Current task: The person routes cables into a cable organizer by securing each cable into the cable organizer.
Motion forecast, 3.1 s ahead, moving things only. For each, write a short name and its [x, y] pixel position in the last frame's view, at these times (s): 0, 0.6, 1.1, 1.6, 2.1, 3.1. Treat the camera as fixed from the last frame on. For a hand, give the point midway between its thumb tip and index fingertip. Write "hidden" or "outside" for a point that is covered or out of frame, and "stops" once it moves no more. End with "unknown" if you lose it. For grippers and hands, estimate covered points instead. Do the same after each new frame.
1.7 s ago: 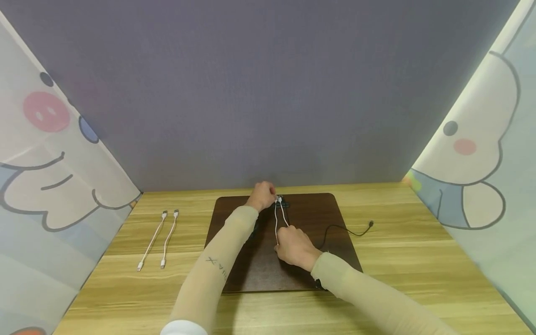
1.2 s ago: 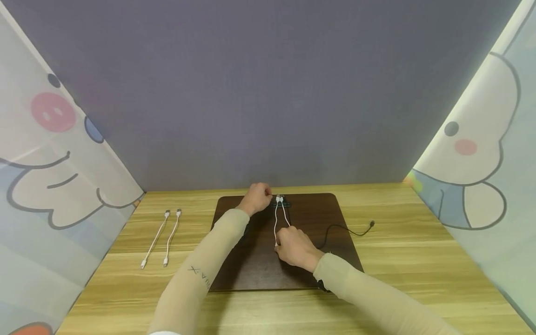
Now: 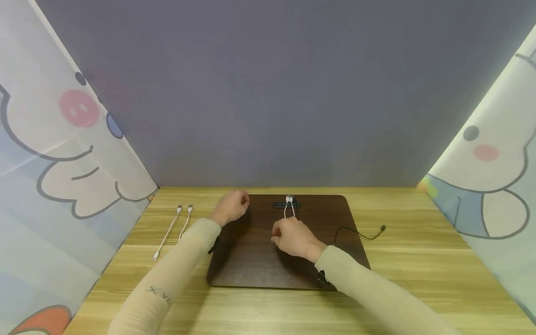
white USB cable: [183, 230] [183, 230] [185, 231] [186, 232] [188, 232] [201, 237]
left hand: [246, 206] [220, 201] [196, 204] [187, 210] [189, 215] [207, 210]
right hand: [271, 243] [247, 244] [237, 246] [232, 252] [233, 254] [228, 255]

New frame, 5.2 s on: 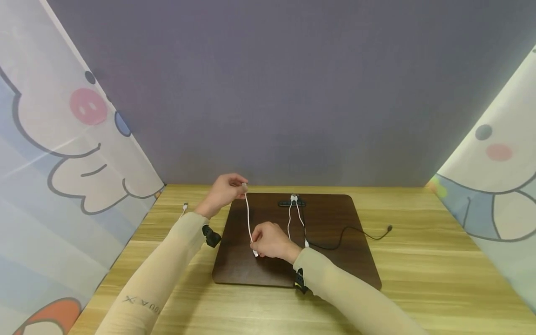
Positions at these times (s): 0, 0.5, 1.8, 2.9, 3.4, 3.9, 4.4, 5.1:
white USB cable: [249, 220] [262, 215] [285, 214] [287, 214] [288, 214] [286, 216] stops
left hand: [246, 187] [261, 183] [286, 186] [289, 196] [289, 197] [290, 196] [288, 199] [275, 203]
right hand: [250, 250] [264, 246] [289, 244] [289, 245] [288, 246] [285, 247] stops

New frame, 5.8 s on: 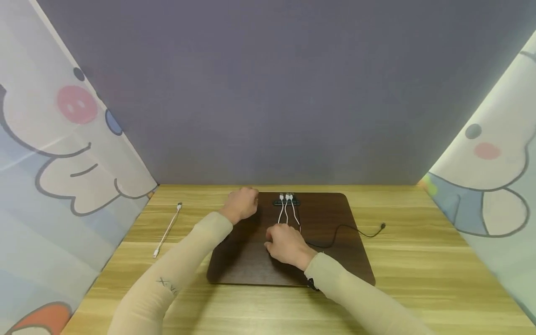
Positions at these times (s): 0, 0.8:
left hand: [253, 204] [207, 195]
right hand: [265, 249] [238, 254]

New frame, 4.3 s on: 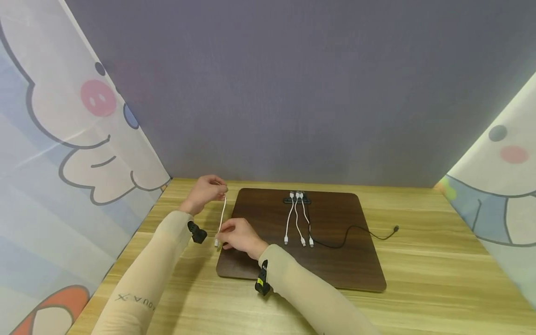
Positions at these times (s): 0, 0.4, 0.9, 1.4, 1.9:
white USB cable: [222, 217] [230, 216] [241, 212] [249, 207] hidden
left hand: [222, 188] [228, 182] [239, 177] [250, 175] unknown
right hand: [213, 238] [223, 241] [235, 240] [245, 239] unknown

